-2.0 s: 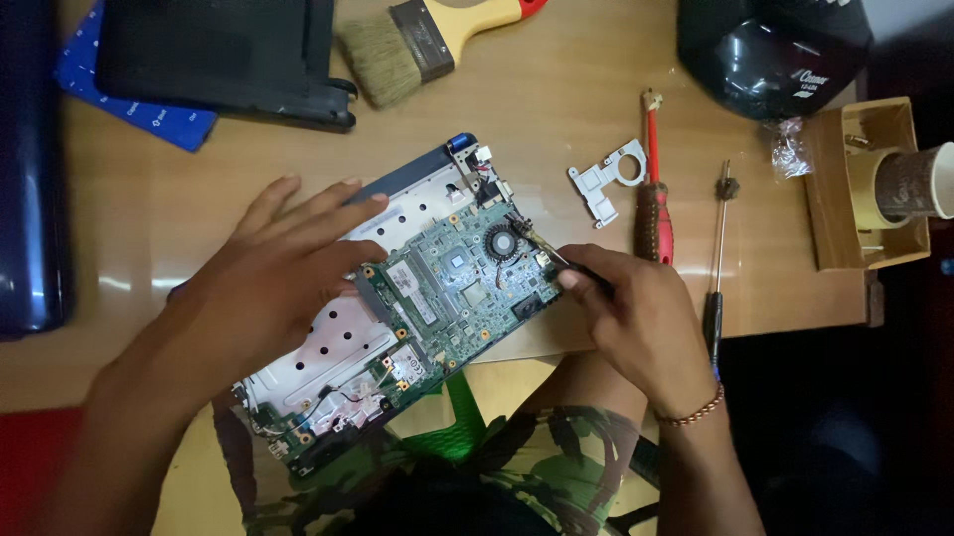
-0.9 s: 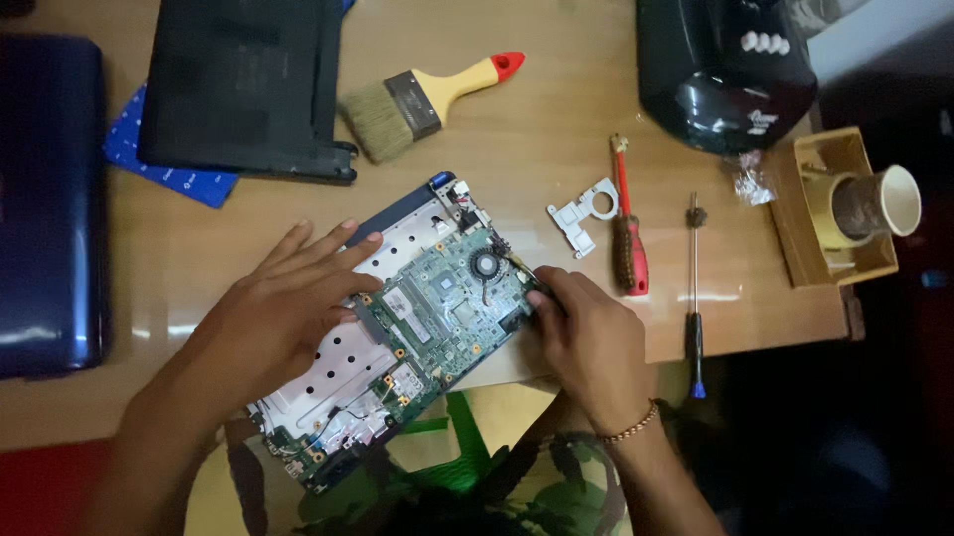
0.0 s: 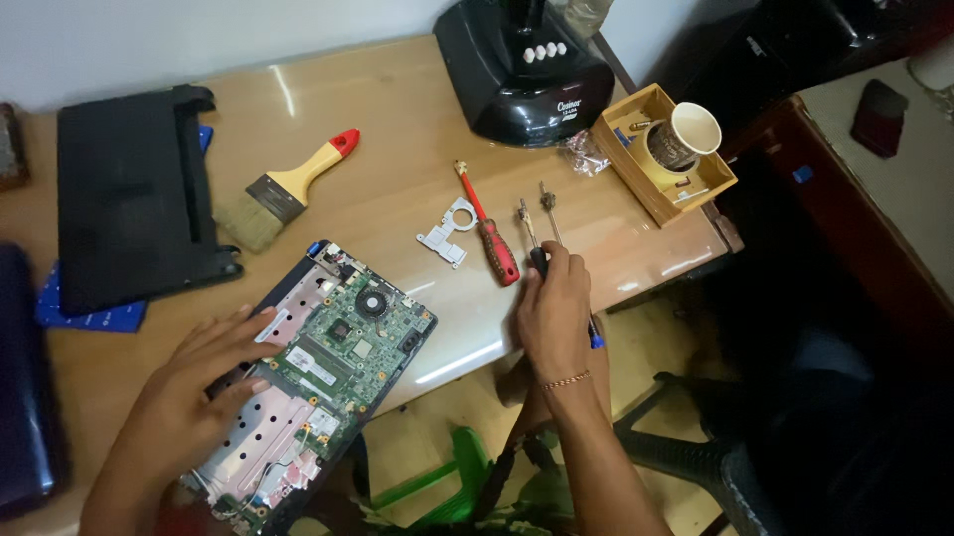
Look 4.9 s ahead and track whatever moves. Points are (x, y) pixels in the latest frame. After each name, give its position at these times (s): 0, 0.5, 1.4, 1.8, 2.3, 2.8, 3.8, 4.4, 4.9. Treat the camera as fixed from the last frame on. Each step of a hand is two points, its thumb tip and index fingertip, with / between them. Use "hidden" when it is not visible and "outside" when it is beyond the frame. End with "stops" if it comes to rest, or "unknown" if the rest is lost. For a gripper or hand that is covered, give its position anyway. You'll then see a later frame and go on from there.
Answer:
blue laptop with exposed motherboard: (310, 384) (307, 392) (310, 380) (309, 377) (292, 386) (242, 404) (289, 385) (284, 388) (325, 395)
paintbrush with yellow and red handle: (286, 189) (286, 189) (286, 189) (286, 189) (286, 189) (362, 147) (388, 330) (431, 347) (409, 266)
screwdriver with dark green handle: (537, 256) (541, 257) (548, 259) (525, 265) (534, 270) (543, 274) stops
left hand: (262, 387)/(284, 356) (263, 394)/(282, 363) (266, 380)/(286, 352) (268, 383)/(285, 352) (268, 384)/(280, 347) (96, 463)/(97, 410) (265, 525)/(255, 480) (256, 535)/(248, 488) outside/(296, 484)
right hand: (539, 279)/(542, 252) (683, 377)/(682, 316) (555, 279)/(555, 257) (533, 270)/(539, 266) (382, 180)/(359, 149) (405, 128)/(416, 120) (409, 299)/(423, 308) (449, 285)/(459, 296) (433, 231)/(444, 254)

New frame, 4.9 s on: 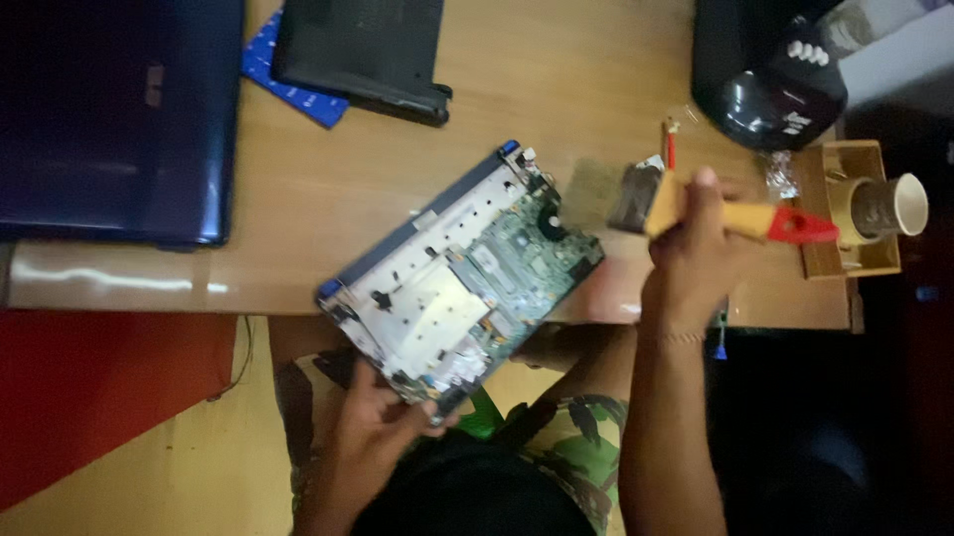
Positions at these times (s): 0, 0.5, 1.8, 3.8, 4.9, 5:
blue laptop with exposed motherboard: (459, 280) (472, 281) (477, 285) (514, 287) (502, 281) (508, 288)
paintbrush with yellow and red handle: (678, 205) (560, 295) (480, 240) (517, 502) (568, 464) (646, 434)
left hand: (434, 406)/(404, 346) (465, 420)/(439, 363) (490, 423)/(476, 392) (425, 352)/(422, 349) (417, 342)/(419, 340) (421, 343)/(420, 342)
right hand: (699, 182)/(690, 209) (564, 257)/(579, 264) (496, 208)/(505, 224) (511, 508)/(516, 487) (589, 463)/(606, 476) (648, 432)/(667, 454)

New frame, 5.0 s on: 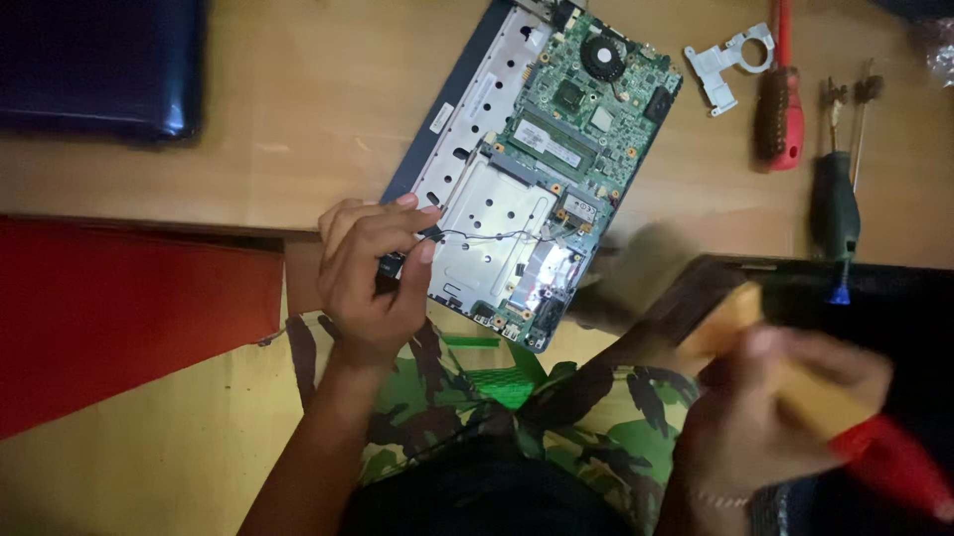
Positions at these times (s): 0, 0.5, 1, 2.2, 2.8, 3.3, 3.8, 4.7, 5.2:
blue laptop with exposed motherboard: (534, 164) (534, 169) (516, 155) (537, 148) stops
paintbrush with yellow and red handle: (745, 342) (784, 311) (663, 302) (782, 289) (736, 277) (747, 292) (730, 288) (739, 280) (756, 246)
small wireless card with wires: (580, 210) (580, 210) (522, 186) (334, 41) (98, 255) (508, 263) (531, 204) (528, 191) (531, 196)
left hand: (423, 245)/(426, 247) (420, 236)/(423, 241) (416, 221)/(417, 227) (343, 165)/(301, 85) (164, 288)/(214, 314) (493, 266)/(449, 308) (516, 195)/(489, 213) (513, 197)/(498, 180) (498, 225)/(498, 174)
right hand: (747, 342)/(776, 370) (815, 333)/(814, 344) (703, 268)/(711, 282) (822, 276)/(825, 297) (746, 228)/(744, 244) (777, 276)/(785, 292) (758, 268)/(764, 285) (771, 259)/(775, 277) (796, 221)/(801, 238)

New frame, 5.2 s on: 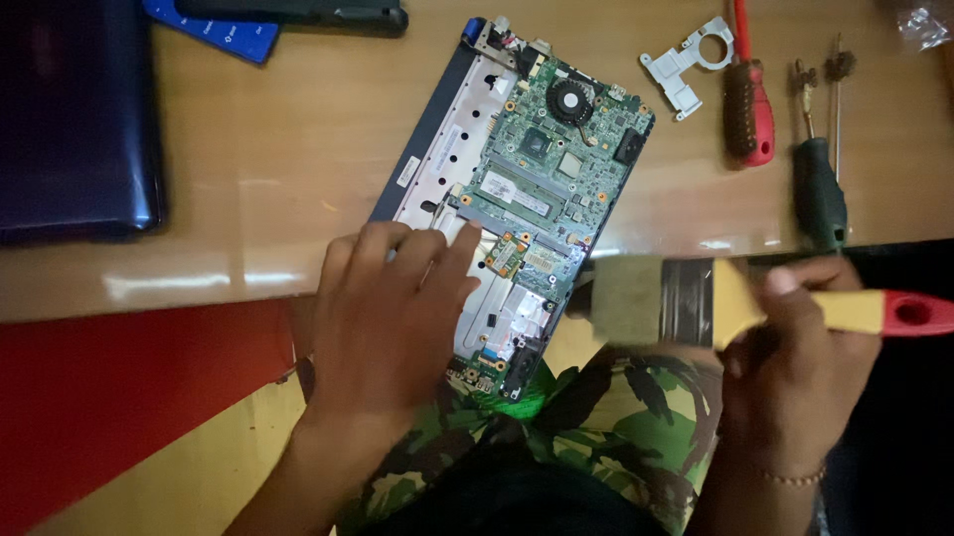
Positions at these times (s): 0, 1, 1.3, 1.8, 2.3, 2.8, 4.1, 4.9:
blue laptop with exposed motherboard: (510, 205) (491, 212) (472, 212) (480, 219) (487, 222) (496, 211) (519, 221) (435, 252)
paintbrush with yellow and red handle: (738, 305) (579, 322) (535, 266) (576, 268) (523, 232) (466, 254) (713, 174) (626, 249)
small wireless card with wires: (507, 256) hidden hidden hidden hidden (57, 267) (596, 334) (309, 222)
left hand: (473, 288)/(470, 239) (215, 297)/(261, 300) (196, 297)/(254, 306) (281, 305)/(299, 310) (287, 312)/(314, 317) (301, 308)/(330, 309) (415, 340)/(411, 368) (292, 285)/(299, 296)
right hand: (776, 283)/(784, 298) (561, 301)/(577, 318) (520, 270)/(542, 273) (596, 235)/(619, 238) (534, 182)/(562, 186) (477, 225)/(500, 232) (724, 133)/(761, 157) (640, 200)/(673, 221)

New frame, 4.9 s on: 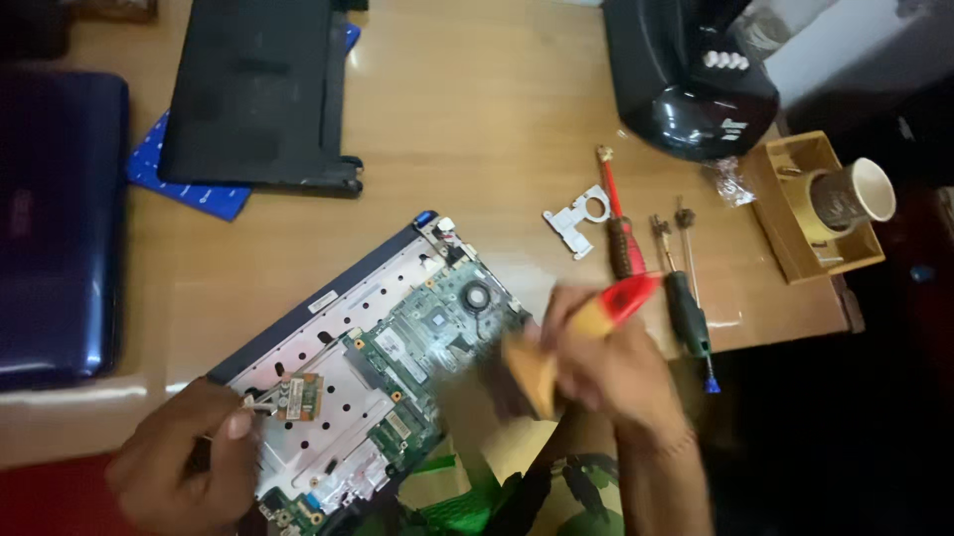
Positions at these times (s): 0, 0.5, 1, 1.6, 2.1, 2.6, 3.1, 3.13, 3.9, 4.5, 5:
blue laptop with exposed motherboard: (380, 372) (378, 371) (373, 386) (386, 370) (330, 278) (445, 365) (441, 376) (442, 377) (451, 357) (440, 344) (426, 341)
paintbrush with yellow and red handle: (540, 365) (625, 286) (616, 385) (642, 435) (683, 467) (557, 490) (549, 422) (549, 423) (574, 423) (561, 416) (547, 406)
small wireless card with wires: (300, 396) (272, 361) (270, 388) (484, 516) (484, 516) (484, 516) (484, 516) (484, 516) (484, 516) (484, 516) hidden
left hand: (243, 412)/(247, 422) (239, 397)/(246, 410) (246, 413)/(252, 423) outside/(372, 489) (154, 450)/(112, 346) (291, 526)/(289, 484) outside/(448, 523) outside/(451, 524) outside/(473, 529) outside/(481, 515) (285, 529)/(316, 460)
right hand: (546, 325)/(572, 342) (625, 290)/(640, 302) (610, 351)/(634, 362) (650, 400)/(667, 420) (692, 430)/(706, 457) (507, 484)/(502, 389) (478, 411)/(490, 362) (478, 410)/(490, 360) (511, 411)/(520, 324) (504, 404)/(515, 309) (506, 425)/(497, 327)

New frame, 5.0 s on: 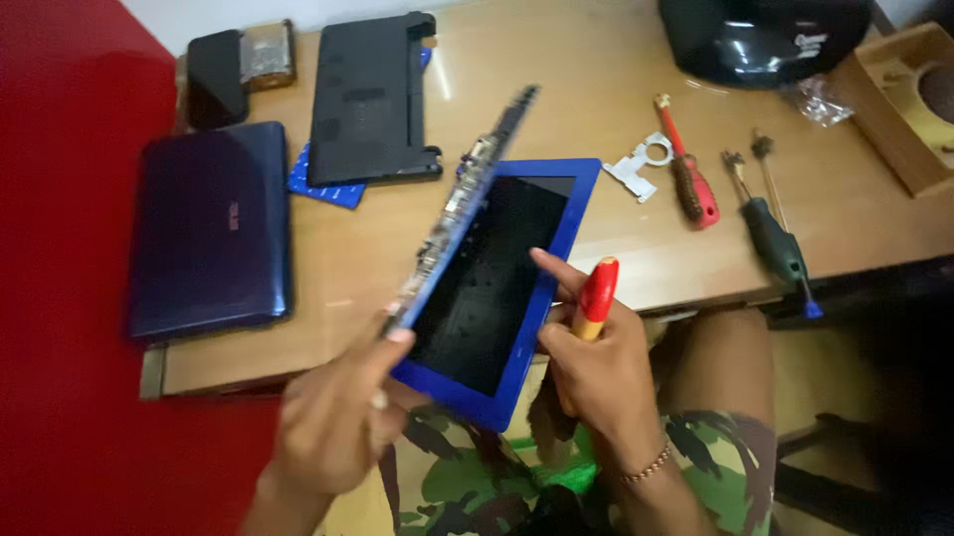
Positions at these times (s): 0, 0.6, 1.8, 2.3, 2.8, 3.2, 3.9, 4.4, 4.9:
blue laptop with exposed motherboard: (470, 268) (434, 245) (446, 254) (440, 255) (432, 247) (437, 238) (439, 259) (447, 269) (440, 266)
paintbrush with yellow and red handle: (587, 325) (585, 332) (604, 322) (610, 322) (610, 319) (614, 318) (630, 327) (611, 273) (542, 262)
left hand: (378, 393)/(393, 345) (235, 324)/(233, 279) (264, 333)/(286, 317) (241, 308)/(264, 299) (237, 299)/(260, 289) (244, 306)/(261, 293) (252, 312)/(256, 305) (286, 363)/(291, 352) (289, 354)/(252, 309)
right hand: (551, 342)/(536, 263) (561, 345)/(528, 283) (568, 335)/(550, 286) (572, 337)/(559, 285) (571, 331)/(553, 282) (561, 315)/(560, 278) (579, 327)/(573, 295) (583, 271)/(593, 260) (496, 232)/(502, 226)

